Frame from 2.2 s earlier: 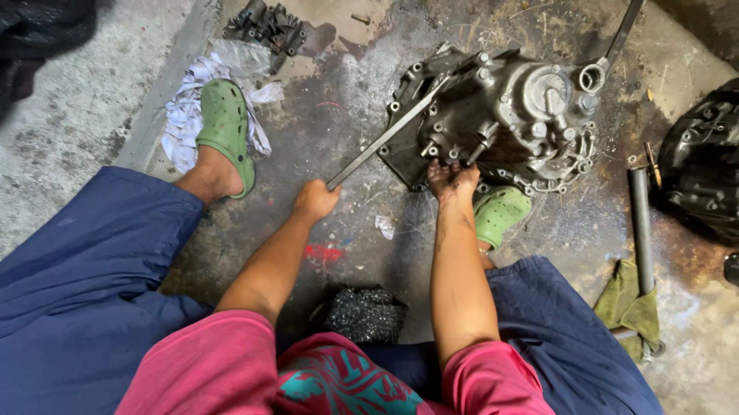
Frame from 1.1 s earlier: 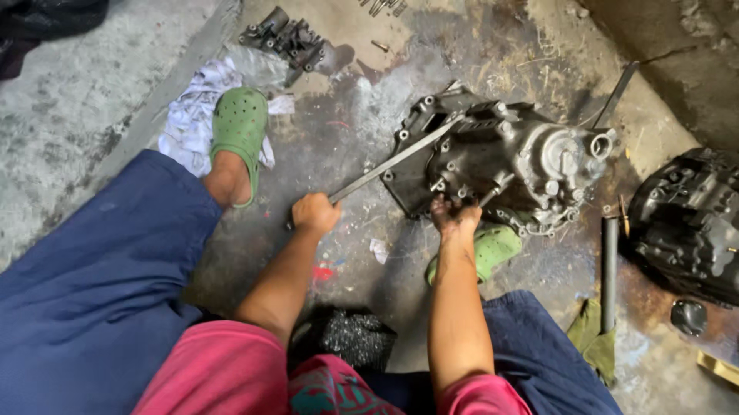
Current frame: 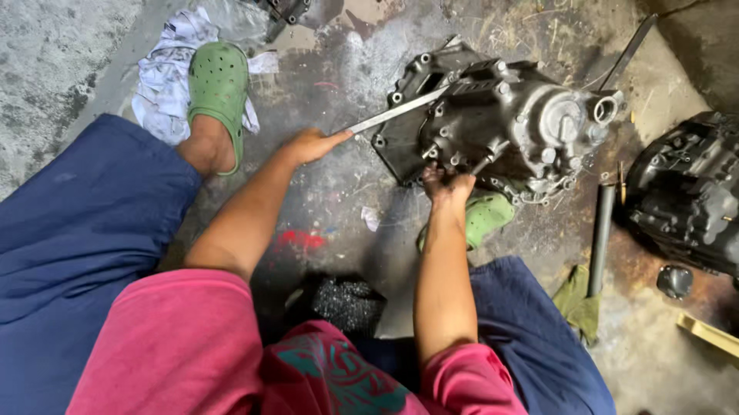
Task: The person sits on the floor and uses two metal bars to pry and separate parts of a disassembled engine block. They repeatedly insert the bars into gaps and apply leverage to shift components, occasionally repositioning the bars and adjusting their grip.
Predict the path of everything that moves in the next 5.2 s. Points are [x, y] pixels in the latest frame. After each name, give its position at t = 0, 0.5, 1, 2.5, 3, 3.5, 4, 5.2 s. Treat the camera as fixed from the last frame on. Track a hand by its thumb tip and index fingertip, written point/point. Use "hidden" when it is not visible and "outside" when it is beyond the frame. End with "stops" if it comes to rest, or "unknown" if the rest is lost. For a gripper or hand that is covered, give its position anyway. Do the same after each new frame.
narrow steel pry bar: [372, 122] [394, 114] [395, 132] [400, 133] [395, 129] [393, 111] [414, 63] [364, 68]
grey metal gearbox casing: [499, 124] [497, 121] [493, 129] [492, 133] [493, 136] [511, 138] [519, 103] [523, 111]
left hand: [347, 134]/[322, 145] [376, 117]/[347, 141] [388, 123]/[361, 153] [383, 150]/[360, 176] [383, 137]/[353, 158] [379, 116]/[342, 134] [393, 71]/[355, 87] [317, 120]/[301, 137]
right hand: [467, 165]/[457, 159] [465, 159]/[458, 154] [478, 161]/[460, 147] [479, 166]/[457, 164] [488, 181]/[499, 200] [553, 135]/[592, 157] [547, 84]/[600, 128] [423, 112]/[404, 110]

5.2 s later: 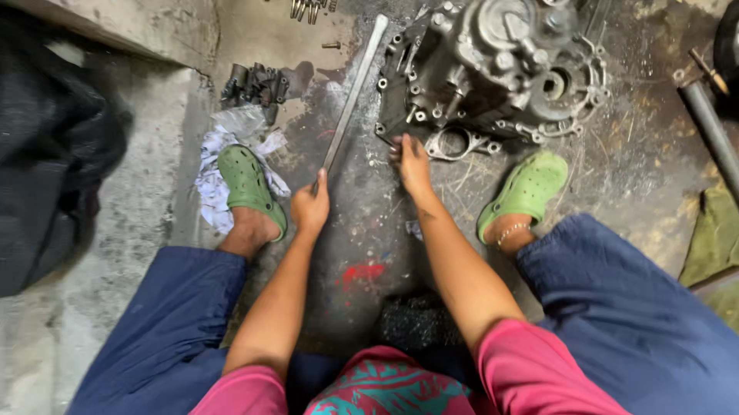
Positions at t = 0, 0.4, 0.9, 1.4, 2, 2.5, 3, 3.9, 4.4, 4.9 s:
narrow steel pry bar: [346, 113] [366, 193] [394, 195] [399, 190] [400, 194] [401, 193] [382, 195] [407, 195] [415, 202] [408, 211]
left hand: [326, 172]/[325, 191] [331, 233]/[317, 242] [373, 231]/[366, 252] [386, 216]/[379, 241] [386, 221]/[375, 238] [383, 227]/[365, 251] [357, 226]/[351, 254] [383, 226]/[371, 252] [398, 227]/[389, 261] [404, 241]/[399, 262]
right hand: [407, 122]/[393, 128] [405, 142]/[383, 152] [426, 126]/[411, 138] [420, 132]/[414, 139] [421, 144]/[432, 143] [424, 133]/[420, 136] [414, 125]/[412, 131] [439, 137]/[432, 142] [440, 128]/[435, 135] [444, 111]/[431, 120]

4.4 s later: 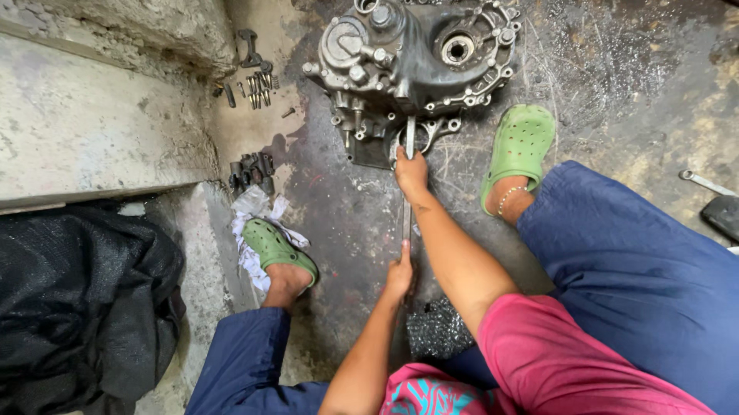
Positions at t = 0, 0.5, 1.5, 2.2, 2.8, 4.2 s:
narrow steel pry bar: [408, 210] [392, 223] [382, 215] [380, 213] [368, 218] [366, 236]
left hand: [403, 239]/[409, 272] [390, 252]/[392, 273] [380, 250]/[392, 267] [376, 250]/[388, 277] [362, 258]/[366, 286] [345, 283]/[351, 312]
right hand: [398, 137]/[400, 145] [393, 122]/[386, 135] [378, 147]/[382, 145] [370, 147]/[379, 145] [363, 160]/[374, 155] outside

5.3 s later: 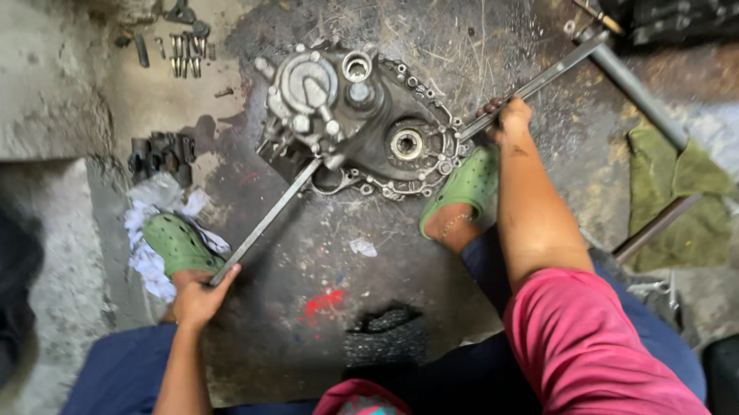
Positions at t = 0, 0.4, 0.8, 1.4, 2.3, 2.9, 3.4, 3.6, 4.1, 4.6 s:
narrow steel pry bar: [260, 228] [267, 239] [257, 254] [266, 264] [272, 259] [281, 226] [277, 230] [278, 229] [280, 238] [281, 237]
wide flat steel tire lever: [533, 86] [507, 71] [502, 70] [495, 111] [496, 193] [497, 241] [492, 246] [521, 246] [466, 237] [489, 246]
left hand: [234, 267]/[212, 275] [249, 294]/[228, 322] [242, 276]/[228, 295] [260, 292]/[249, 305] [269, 291]/[263, 323] [271, 265]/[271, 289] [270, 291]/[275, 289] [267, 282]/[275, 290] [269, 280]/[271, 305] [273, 279]/[280, 297]
right hand: [523, 81]/[506, 90] [506, 67]/[484, 85] [516, 70]/[483, 87] [523, 94]/[486, 101] unknown

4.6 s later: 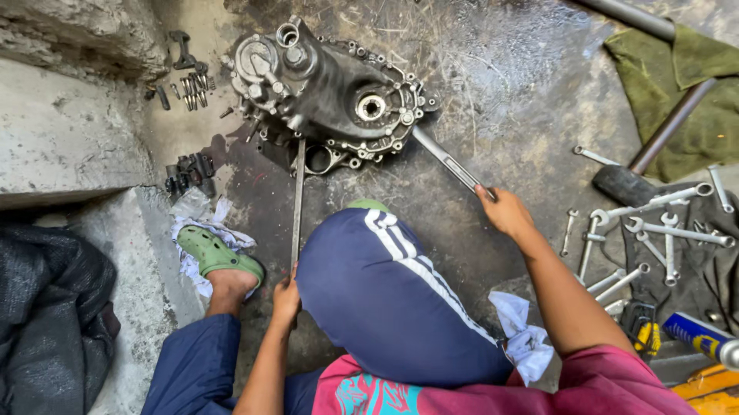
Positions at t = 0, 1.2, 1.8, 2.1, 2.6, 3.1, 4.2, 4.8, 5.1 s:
narrow steel pry bar: [296, 228] [294, 221] [294, 225] [308, 218] [311, 215] [314, 217] [328, 220] [351, 207] [338, 210]
wide flat steel tire lever: [485, 194] [497, 182] [503, 179] [672, 54] [510, 27] [477, 185] [452, 210] [453, 193] [453, 198]
left hand: [294, 265]/[305, 282] [292, 260]/[298, 278] [288, 254]/[296, 280] [307, 238]/[317, 265] [311, 219]/[321, 252] [314, 234]/[319, 265] [328, 226]/[343, 253] [352, 206]/[376, 230] [344, 213]/[361, 241]
right hand: [476, 188]/[485, 191] [491, 177]/[499, 184] [486, 169]/[497, 172] [635, 53]/[679, 49] [511, 18]/[525, 40] [473, 178]/[478, 187] [448, 194]/[450, 202] [449, 185]/[452, 189] [448, 189]/[450, 194]

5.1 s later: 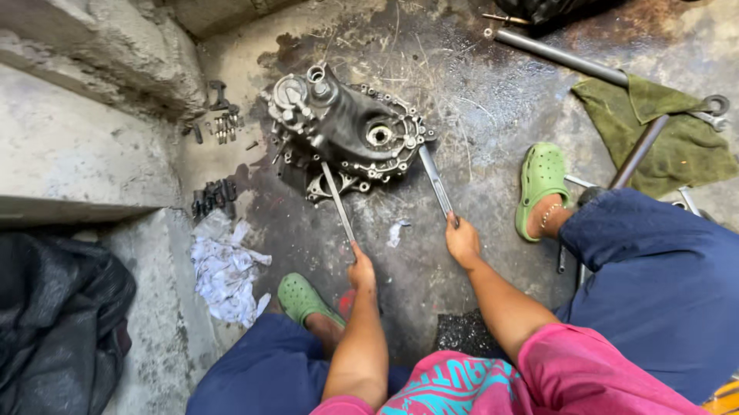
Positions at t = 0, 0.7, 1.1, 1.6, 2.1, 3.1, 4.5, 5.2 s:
narrow steel pry bar: [350, 234] [341, 239] [341, 237] [339, 243] [337, 246] [334, 233] [319, 241] [319, 238]
left hand: [355, 235]/[370, 265] [345, 249]/[354, 278] [345, 253]/[355, 282] [343, 261]/[358, 287] [341, 264]/[357, 289] [338, 249]/[343, 279] [322, 250]/[334, 278] [327, 247]/[345, 268]
right hand: [449, 213]/[451, 220] [436, 202]/[438, 211] [438, 212]/[441, 221] [441, 219]/[445, 225] [443, 220]/[447, 227] [436, 197]/[435, 214] [454, 207]/[463, 214] [457, 212]/[467, 220]

